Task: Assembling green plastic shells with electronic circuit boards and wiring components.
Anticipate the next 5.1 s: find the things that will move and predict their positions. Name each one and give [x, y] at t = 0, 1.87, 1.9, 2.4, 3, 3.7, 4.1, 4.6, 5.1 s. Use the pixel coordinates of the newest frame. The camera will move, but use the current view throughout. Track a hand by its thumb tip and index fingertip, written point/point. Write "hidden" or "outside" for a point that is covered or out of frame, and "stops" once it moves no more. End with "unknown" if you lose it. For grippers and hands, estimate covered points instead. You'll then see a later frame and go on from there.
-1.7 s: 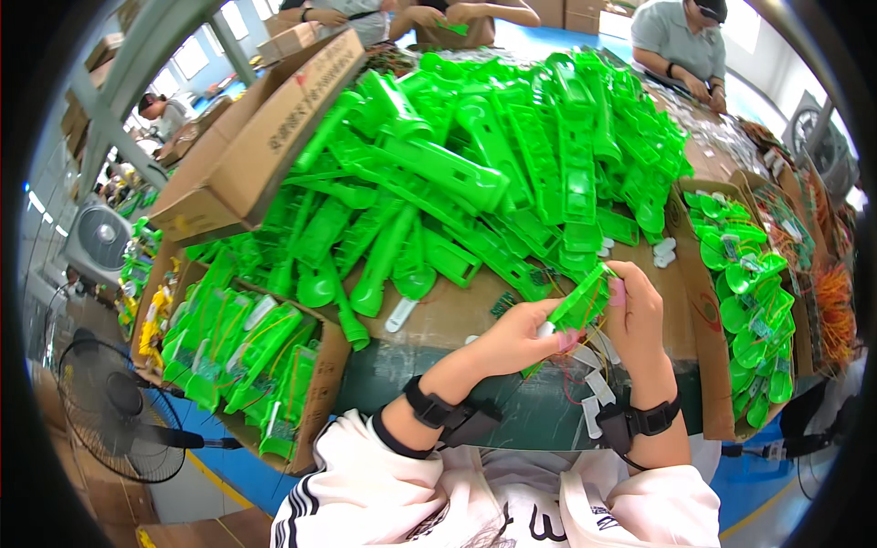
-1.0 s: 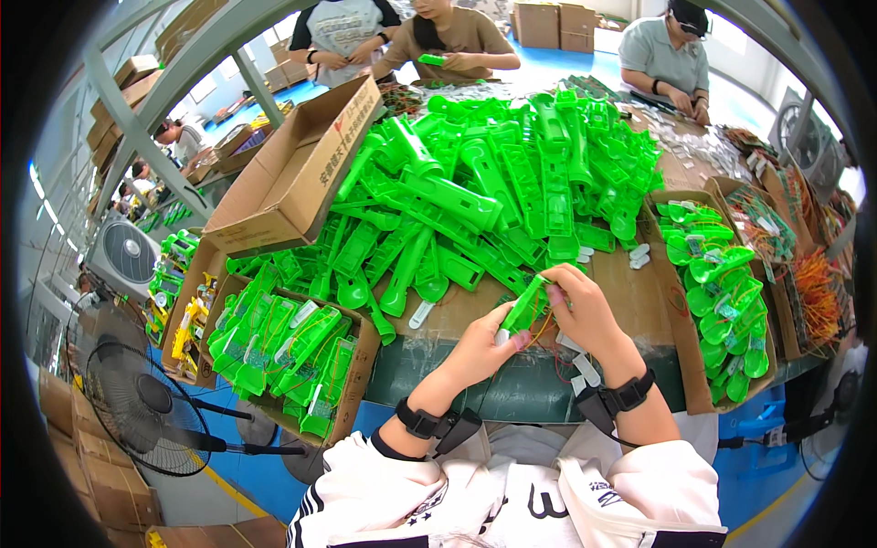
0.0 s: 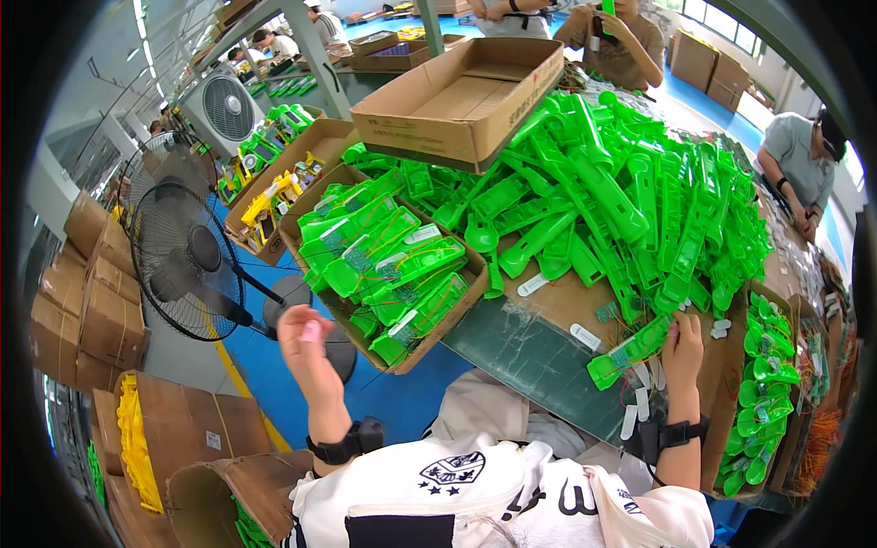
green plastic shell with circuit board and wires: [633, 349] hidden hidden [616, 357] stops
cardboard tray full of wired green shells: [384, 267] [378, 268] [377, 266] [369, 275] [335, 299] [437, 118] [484, 47] [501, 37] [489, 38]
empty shallow cardboard tray: [460, 99] [460, 99] [460, 99] [460, 99] [465, 101] [735, 157] [730, 205] [712, 231] [712, 227]
left hand: [311, 323]/[307, 308] [341, 313]/[332, 297] [342, 316]/[337, 298] [325, 328]/[332, 297] [267, 346]/[271, 329] [347, 116]/[371, 95] [433, 37]/[436, 29] [470, 28]/[452, 36] [456, 35]/[449, 43]
right hand: [676, 326]/[675, 316] [369, 191]/[372, 184] [372, 189]/[373, 184] [443, 199]/[433, 206] [510, 139]/[516, 115] [792, 313]/[818, 280] [745, 354]/[772, 342] [734, 385]/[741, 384] [733, 382]/[744, 384]

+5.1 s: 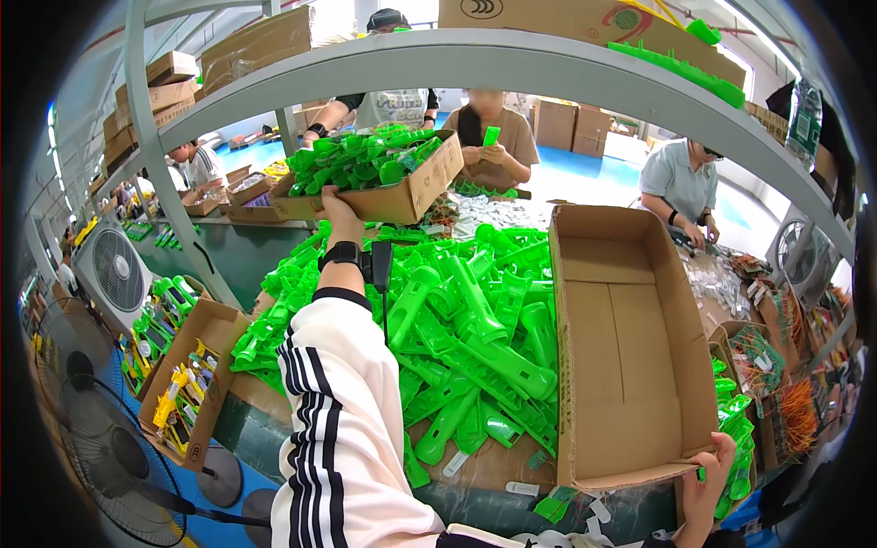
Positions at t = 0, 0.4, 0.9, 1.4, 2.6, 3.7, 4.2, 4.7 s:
green plastic shell with circuit board and wires: [556, 504] [556, 504] [556, 504] [556, 504] [556, 504] [556, 504] [566, 470] [560, 469]
cardboard tray full of wired green shells: [367, 175] [399, 184] [404, 191] [401, 201] [346, 181] stops
empty shallow cardboard tray: [629, 349] [636, 339] [635, 331] [636, 335] [290, 504] [312, 477] stops
left hand: [332, 187]/[327, 194] [357, 186]/[366, 190] [353, 187]/[352, 195] [347, 185]/[359, 191] outside/[271, 538] outside/[301, 540] [565, 474]/[555, 448] [571, 465]/[565, 450]
right hand: [684, 471]/[696, 465] [688, 464]/[701, 459] [691, 456]/[702, 446] [687, 458]/[701, 453] [413, 533]/[403, 524] unknown

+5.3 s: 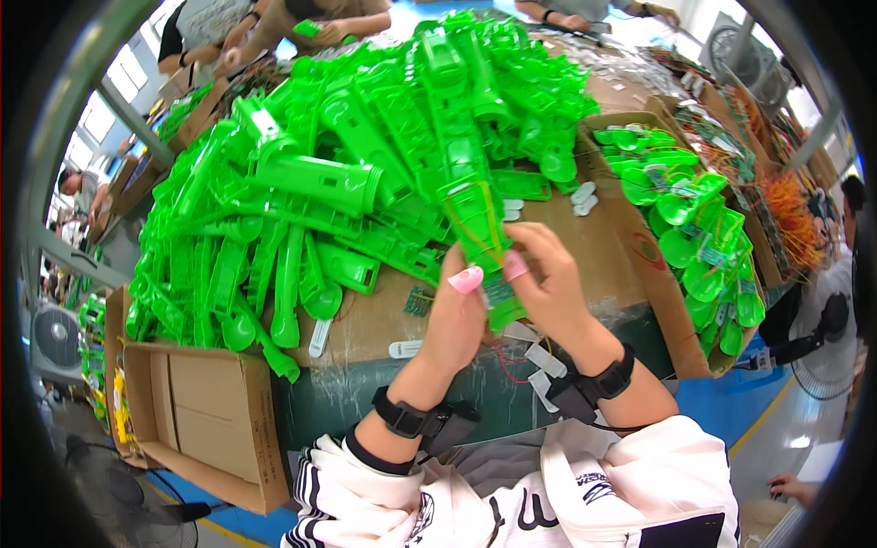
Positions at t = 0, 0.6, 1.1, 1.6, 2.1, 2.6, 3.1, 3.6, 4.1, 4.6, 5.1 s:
green plastic shell with circuit board and wires: [484, 251] [472, 261] [485, 277] [508, 264] [517, 279] [518, 285] [519, 281] [522, 280] [523, 282] [483, 287] [191, 403]
left hand: [471, 268]/[487, 228] [459, 265]/[463, 217] [466, 272]/[502, 242] [510, 299]/[517, 255] [522, 305]/[506, 249] [522, 292]/[531, 281] [528, 306]/[511, 271] [533, 303]/[497, 257] [525, 304]/[523, 282] [471, 274]/[501, 274] [203, 419]/[181, 380]
right hand: [509, 258]/[506, 231] [520, 290]/[519, 273] [563, 249]/[561, 218] [567, 243]/[558, 208] [553, 253]/[540, 231] [548, 246]/[544, 228] [556, 254]/[546, 240] [558, 255]/[552, 239] [558, 254]/[552, 232] [558, 248]/[548, 225] [548, 262]/[541, 241]

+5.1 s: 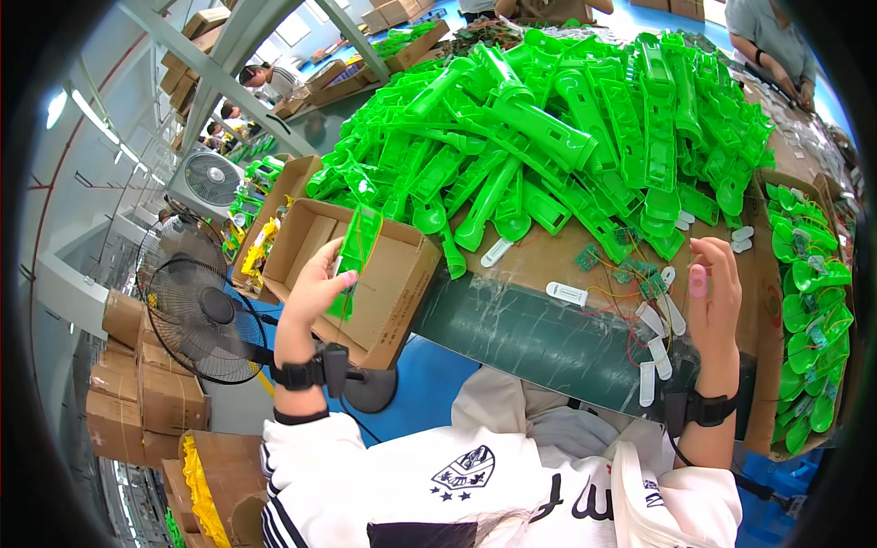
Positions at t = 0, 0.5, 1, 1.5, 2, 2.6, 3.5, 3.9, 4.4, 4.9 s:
green plastic shell with circuit board and wires: [355, 256] [369, 269] [382, 280] stops
green plastic flashlight half shell: [659, 134] [659, 134] [659, 134] [659, 134] [690, 141] [632, 229] [656, 268] [643, 261] [623, 234] [615, 228]
left hand: [360, 271]/[355, 237] [431, 258]/[425, 272] [599, 218]/[586, 204] [583, 203]/[582, 190] [606, 218]/[611, 204] [617, 226]/[635, 197] [634, 284]/[660, 229] [617, 236]/[661, 240] [618, 228]/[648, 218] [604, 215]/[633, 216]
right hand: [694, 261]/[694, 244] [694, 260]/[694, 263] [688, 252]/[690, 260] [639, 190]/[649, 161] [730, 187]/[731, 157] [670, 288]/[668, 244] [639, 296]/[653, 259] [659, 285]/[658, 265] [719, 246]/[739, 227] [746, 223]/[748, 217]

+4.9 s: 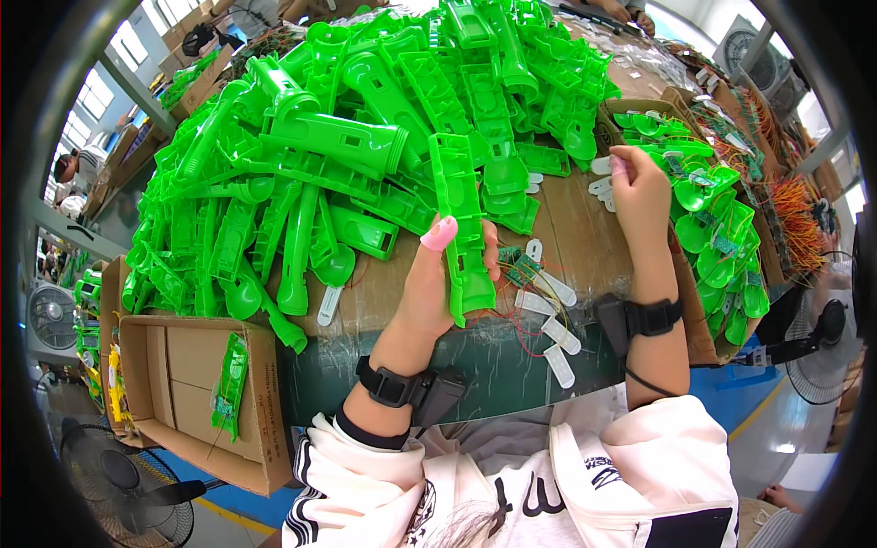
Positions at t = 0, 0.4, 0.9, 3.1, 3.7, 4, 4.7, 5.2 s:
green plastic flashlight half shell: [462, 226] [443, 232] [445, 232] [397, 223] [390, 210] [429, 214] [423, 220] [417, 224]
small white plastic switch piece: [603, 166] [497, 224] [470, 252] hidden [419, 233] [459, 255] [437, 262] hidden
small green circuit board with wires: [523, 271] [523, 271] hidden hidden [633, 127] [535, 201] [500, 235] [482, 251]
left hand: [445, 219]/[478, 203] [420, 221]/[464, 214] [432, 219]/[448, 188] [446, 223]/[430, 180] [453, 213]/[445, 179] [506, 243]/[477, 195] [483, 246]/[460, 214] [469, 259]/[444, 220]
right hand: [610, 162]/[611, 155] [516, 230]/[503, 215] [489, 272]/[479, 233] [512, 240]/[510, 231] [656, 144]/[652, 138] [564, 214]/[572, 206] [531, 233]/[529, 207] [514, 257]/[484, 237]

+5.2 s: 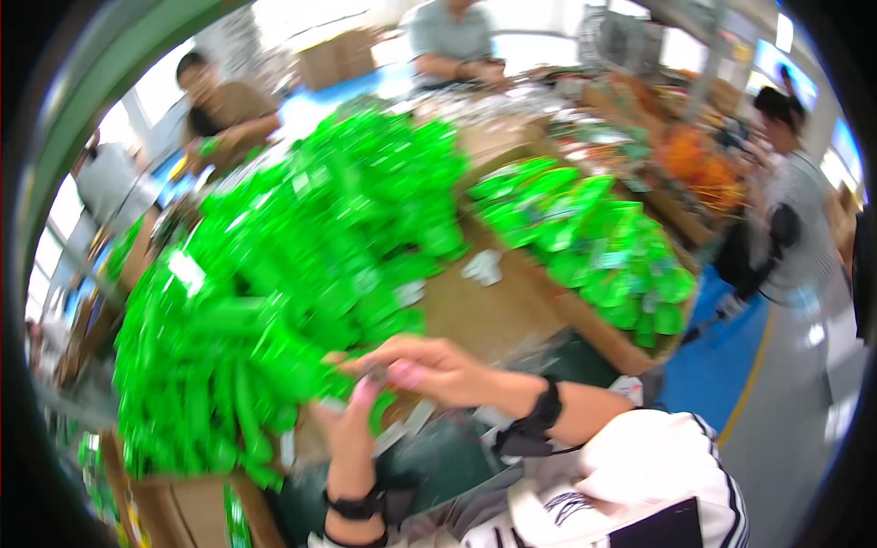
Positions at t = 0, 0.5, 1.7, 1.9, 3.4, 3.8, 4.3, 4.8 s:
green plastic flashlight half shell: [318, 370] [334, 369] [320, 378] [335, 364] [330, 369] [349, 363] [369, 339] [375, 325]
small white plastic switch piece: hidden hidden hidden [343, 393] [361, 397] [374, 384] [387, 366] hidden
small green circuit board with wires: [378, 373] [400, 368] [372, 366] [388, 359] [398, 365] [391, 368] [411, 357] hidden
left hand: [373, 382]/[344, 356] [355, 378]/[347, 352] [363, 378]/[334, 355] [376, 371]/[349, 352] [389, 368]/[355, 355] [345, 376]/[360, 337] [368, 363]/[364, 318] [370, 354]/[360, 310]
right hand: [396, 373]/[368, 365] [387, 384]/[371, 358] [382, 367]/[371, 343] [400, 356]/[392, 343] [406, 353]/[413, 351] [404, 360]/[401, 349] [417, 351]/[415, 344] [428, 336]/[431, 334]

